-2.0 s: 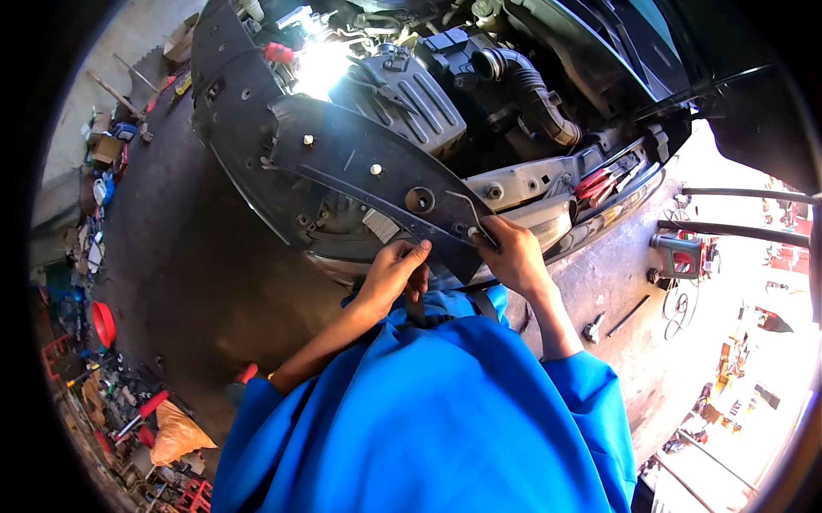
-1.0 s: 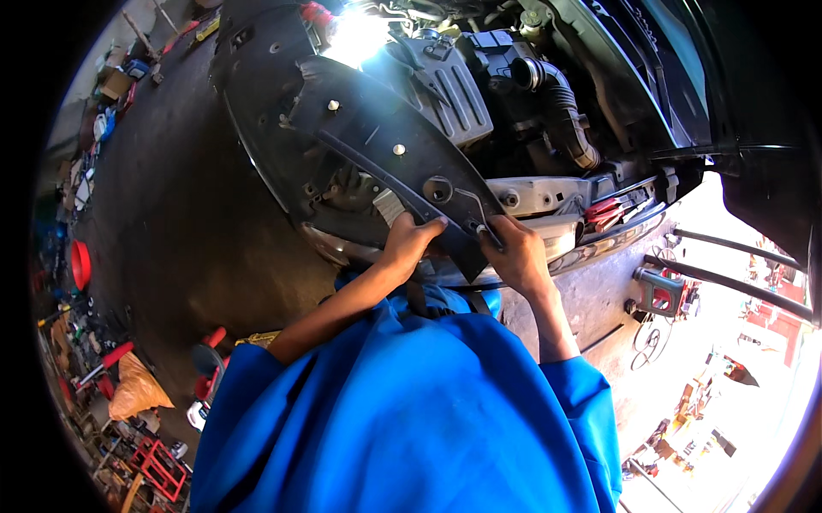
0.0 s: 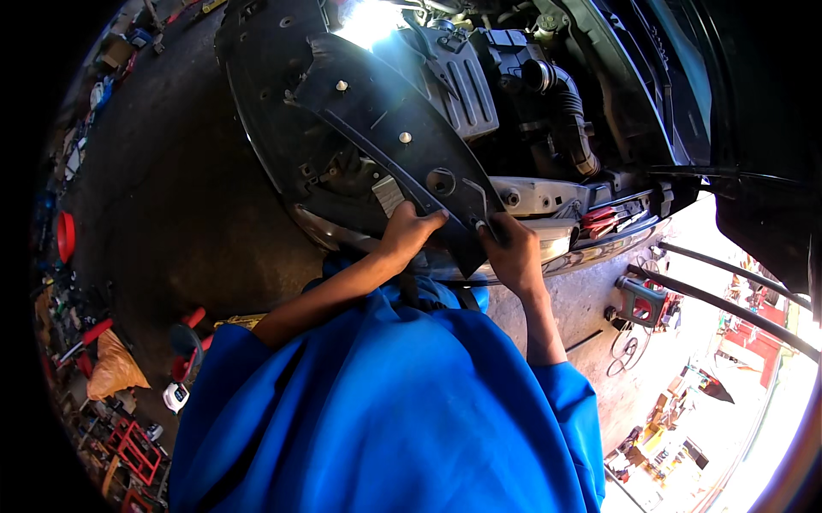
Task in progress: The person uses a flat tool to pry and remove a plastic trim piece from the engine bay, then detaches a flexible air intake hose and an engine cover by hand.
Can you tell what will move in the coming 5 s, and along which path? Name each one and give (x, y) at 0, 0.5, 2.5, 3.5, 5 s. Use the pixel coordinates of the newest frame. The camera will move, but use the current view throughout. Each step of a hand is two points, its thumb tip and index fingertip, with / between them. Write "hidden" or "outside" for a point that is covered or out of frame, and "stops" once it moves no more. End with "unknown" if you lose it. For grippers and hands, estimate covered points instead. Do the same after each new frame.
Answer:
black plastic trim panel with white clips: (401, 144) (403, 144) hidden (684, 97) (684, 97)
bent clip remover with black handle: (487, 214) (471, 215) (564, 272) (658, 211) hidden
left hand: (446, 213)/(447, 212) (445, 215)/(447, 214) (666, 94)/(663, 94) (292, 41)/(300, 45) (363, 145)/(367, 130)
right hand: (485, 230)/(490, 222) (474, 230)/(479, 219) (559, 268)/(558, 268) (651, 208)/(652, 210) (424, 245)/(424, 229)

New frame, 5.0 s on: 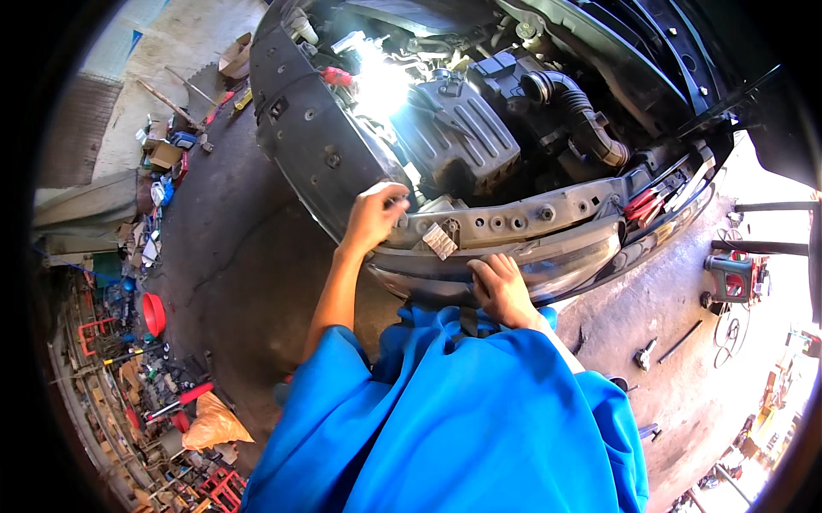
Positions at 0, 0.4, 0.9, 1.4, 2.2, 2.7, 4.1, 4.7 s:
small ribbed silver rectangular piece: (439, 240) (442, 241) (392, 229) hidden hidden hidden hidden (368, 306)
left hand: (406, 204)/(406, 190) (435, 237)/(432, 225) (375, 228)/(372, 223) (305, 267)/(298, 272) (355, 219)/(344, 213) (398, 224)/(395, 215) (397, 225)/(392, 219) (394, 230)/(389, 221)
right hand: (479, 278)/(475, 264) (480, 274)/(476, 263) (480, 272)/(474, 262) (478, 268)/(476, 261) (480, 269)/(478, 260) (480, 273)/(479, 261) (692, 185)/(696, 187) (688, 173)/(691, 182)

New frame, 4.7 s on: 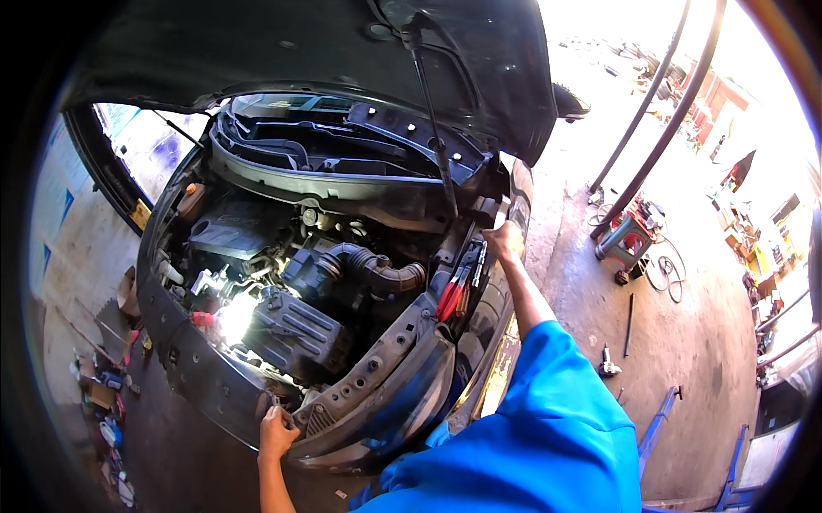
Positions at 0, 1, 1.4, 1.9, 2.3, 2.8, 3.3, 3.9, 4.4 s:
flat forked metal pry tool: (501, 215) (325, 463) (335, 459) (334, 451) (329, 450) (330, 448) (329, 442) stops
left hand: (293, 426)/(285, 421) (329, 466)/(347, 464) (314, 435)/(326, 439) (317, 430)/(332, 441) (316, 429)/(330, 443) (319, 432)/(334, 444) (310, 426)/(332, 436) stops
right hand: (489, 232)/(500, 233) (336, 471)/(333, 461) (347, 490)/(343, 470) (343, 463)/(341, 467) (338, 465)/(335, 463) (344, 467)/(344, 465) (344, 458)/(342, 450) (342, 456)/(341, 461) (347, 449)/(349, 457)

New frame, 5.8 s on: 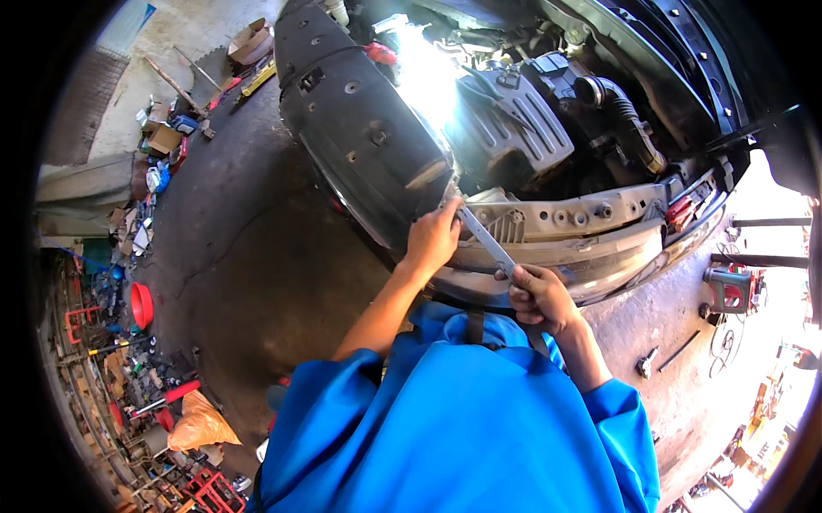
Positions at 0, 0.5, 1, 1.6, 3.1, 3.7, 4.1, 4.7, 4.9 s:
flat forked metal pry tool: (491, 245) (496, 268) (628, 223) (615, 211) (595, 249) (562, 261) (515, 255) (471, 271) (469, 265)
small plastic push clip: (453, 195) (450, 207) (623, 102) hidden hidden hidden hidden hidden hidden
left hand: (458, 220)/(459, 203) (450, 222)/(449, 208) (626, 108)/(616, 96) (662, 35)/(660, 31) (422, 68)/(434, 54) (512, 21)/(526, 17) (55, 321)/(109, 164) (167, 456)/(242, 363) (47, 283)/(92, 138)
right hand: (516, 266)/(500, 277) (520, 294)/(503, 303) (621, 264)/(615, 258) (617, 250)/(622, 235) (602, 277)/(603, 268) (555, 305)/(549, 295) (512, 297)/(504, 292) (482, 305)/(475, 318) (481, 297)/(471, 305)

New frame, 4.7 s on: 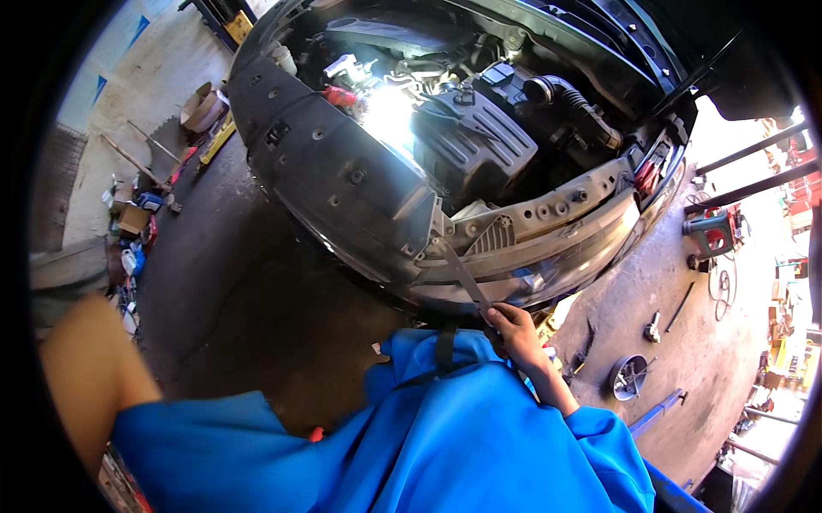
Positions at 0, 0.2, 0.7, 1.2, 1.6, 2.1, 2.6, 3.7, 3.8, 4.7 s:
flat forked metal pry tool: (469, 283) (465, 279) (445, 268) (433, 282) (453, 267) (421, 263) (402, 258) (402, 246) stops
wide black plastic radiator top cover: (327, 156) (327, 156) (324, 151) (302, 132) (303, 115) (305, 102) (297, 176) (306, 186) (307, 187) (306, 195)
left hand: outside/(467, 334) (68, 330)/(179, 97) (448, 206)/(424, 209) (423, 174)/(395, 178) (407, 168)/(381, 170) (403, 158)/(365, 168) (417, 149)/(385, 153) (417, 157)/(388, 161) (417, 158)/(389, 161) (414, 166)/(394, 161)
right hand: (489, 312)/(486, 326) (486, 305)/(478, 315) (460, 285)/(448, 292) (444, 295)/(442, 302) (468, 298)/(463, 300) (440, 286)/(435, 299) (412, 277)/(399, 287) (410, 268)/(398, 276) stops

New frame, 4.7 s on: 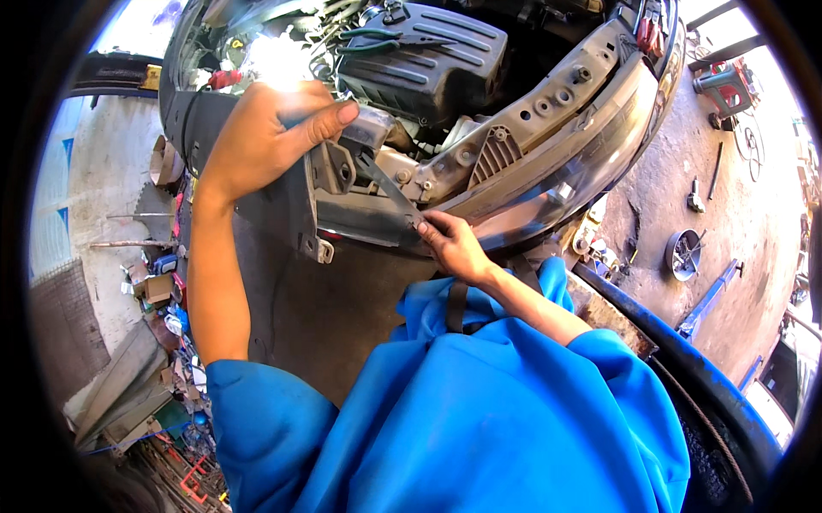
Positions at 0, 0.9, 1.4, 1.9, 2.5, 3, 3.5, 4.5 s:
flat forked metal pry tool: (397, 198) (396, 194) (390, 200) (391, 200) (378, 204) (384, 200) (384, 200) (466, 119)
wide black plastic radiator top cover: (266, 201) (283, 174) (288, 167) (293, 166) (295, 166) (295, 166) (294, 167) (257, 114)
left hand: (345, 120)/(327, 123) (383, 104)/(351, 128) (346, 146)/(336, 150) (350, 146)/(344, 155) (356, 144)/(346, 155) (361, 140)/(343, 155) (360, 138)/(338, 148) (421, 78)/(422, 74)
right hand: (417, 226)/(411, 230) (420, 219)/(414, 232) (413, 224)/(412, 232) (412, 225)/(409, 232) (385, 249)/(387, 249) (400, 231)/(398, 234) (403, 232)/(400, 230) (497, 174)/(493, 161)

